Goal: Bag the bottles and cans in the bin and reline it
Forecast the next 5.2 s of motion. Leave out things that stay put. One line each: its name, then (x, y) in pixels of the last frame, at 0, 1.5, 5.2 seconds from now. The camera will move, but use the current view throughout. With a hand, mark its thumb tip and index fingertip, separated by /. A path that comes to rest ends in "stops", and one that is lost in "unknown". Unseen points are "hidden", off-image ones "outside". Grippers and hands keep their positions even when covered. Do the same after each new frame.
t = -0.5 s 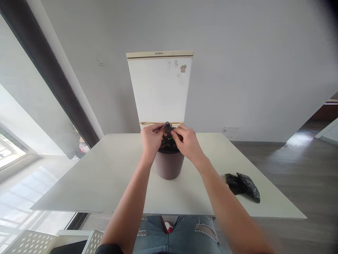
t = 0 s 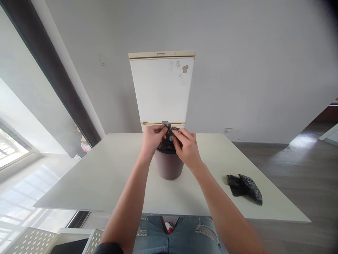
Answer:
black bag of bottles and cans: (167, 139) (169, 139) (224, 152)
left hand: (167, 128)/(169, 131) (159, 126)/(161, 126) (146, 172)/(149, 170)
right hand: (174, 137)/(170, 133) (180, 134)/(181, 139) (252, 148)/(253, 147)

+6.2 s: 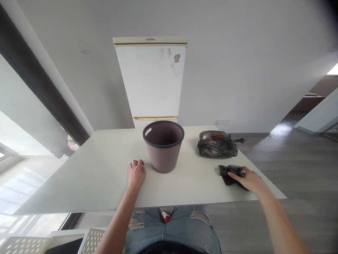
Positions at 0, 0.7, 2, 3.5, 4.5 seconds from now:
black bag of bottles and cans: (217, 145) (217, 145) (219, 154) (222, 165) (222, 165)
empty black bin liner: (233, 175) (202, 170) (168, 186) (178, 181) (193, 188)
left hand: (140, 168)/(144, 165) (149, 166)/(153, 169) (156, 176)/(154, 166) (130, 166)/(131, 162) (156, 170)/(154, 183)
right hand: (231, 170)/(239, 169) (211, 168)/(208, 165) (214, 143)/(214, 139) (223, 170)/(218, 167) (204, 204)/(216, 197)

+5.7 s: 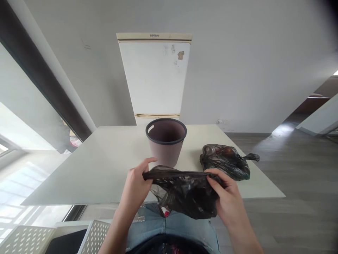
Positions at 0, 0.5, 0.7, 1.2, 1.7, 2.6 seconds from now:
empty black bin liner: (185, 191) (190, 199) (182, 211) (165, 191) (178, 205) (191, 213)
left hand: (148, 179)/(156, 166) (148, 172)/(151, 168) (165, 192)/(169, 178) (129, 182)/(136, 167) (177, 201)/(178, 191) (145, 191)/(157, 180)
right hand: (207, 175)/(204, 175) (232, 189)/(229, 174) (192, 200)/(191, 181) (219, 214)/(214, 210) (191, 200)/(185, 197) (212, 196)/(212, 193)

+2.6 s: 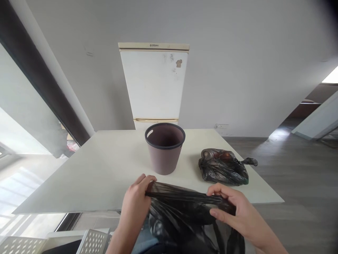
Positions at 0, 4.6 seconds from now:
left hand: (143, 196)/(156, 184) (156, 202)/(161, 188)

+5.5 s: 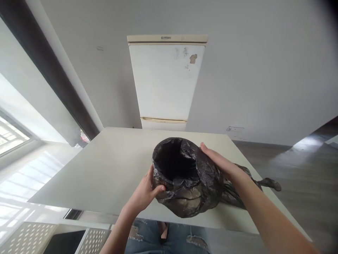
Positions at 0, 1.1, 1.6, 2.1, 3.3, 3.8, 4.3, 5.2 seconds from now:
mauve plastic waste bin: (180, 176) (176, 173) (176, 173) (176, 173) (176, 173) (177, 168) (182, 160) (191, 147)
empty black bin liner: (186, 177) (178, 174) hidden hidden (179, 172) (177, 167) (183, 159) (193, 145)
left hand: (165, 184)/(158, 163) (150, 171)/(156, 168) (151, 173)/(156, 171) (148, 172)/(152, 166) (158, 194)/(142, 166) (165, 189)/(153, 164) (151, 191)/(149, 180) (150, 191)/(149, 181)
right hand: (201, 145)/(191, 153) (212, 172)/(203, 166) unknown

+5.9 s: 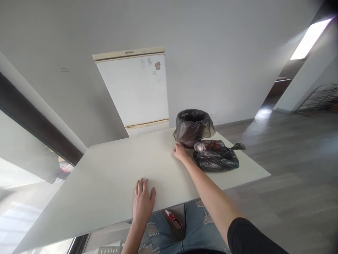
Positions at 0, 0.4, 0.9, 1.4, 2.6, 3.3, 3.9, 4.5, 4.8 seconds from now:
black bag of bottles and cans: (215, 156) (215, 156) hidden hidden (167, 180) (162, 169) stops
left hand: (151, 188)/(148, 181) (152, 189)/(148, 181) (151, 188)/(147, 181) (151, 188)/(149, 181) (159, 173)/(161, 164) (145, 171)/(147, 168) (143, 177)/(144, 174) (144, 182)/(145, 180) (141, 176)/(141, 174)
right hand: (175, 150)/(174, 147) (184, 169)/(181, 168) unknown

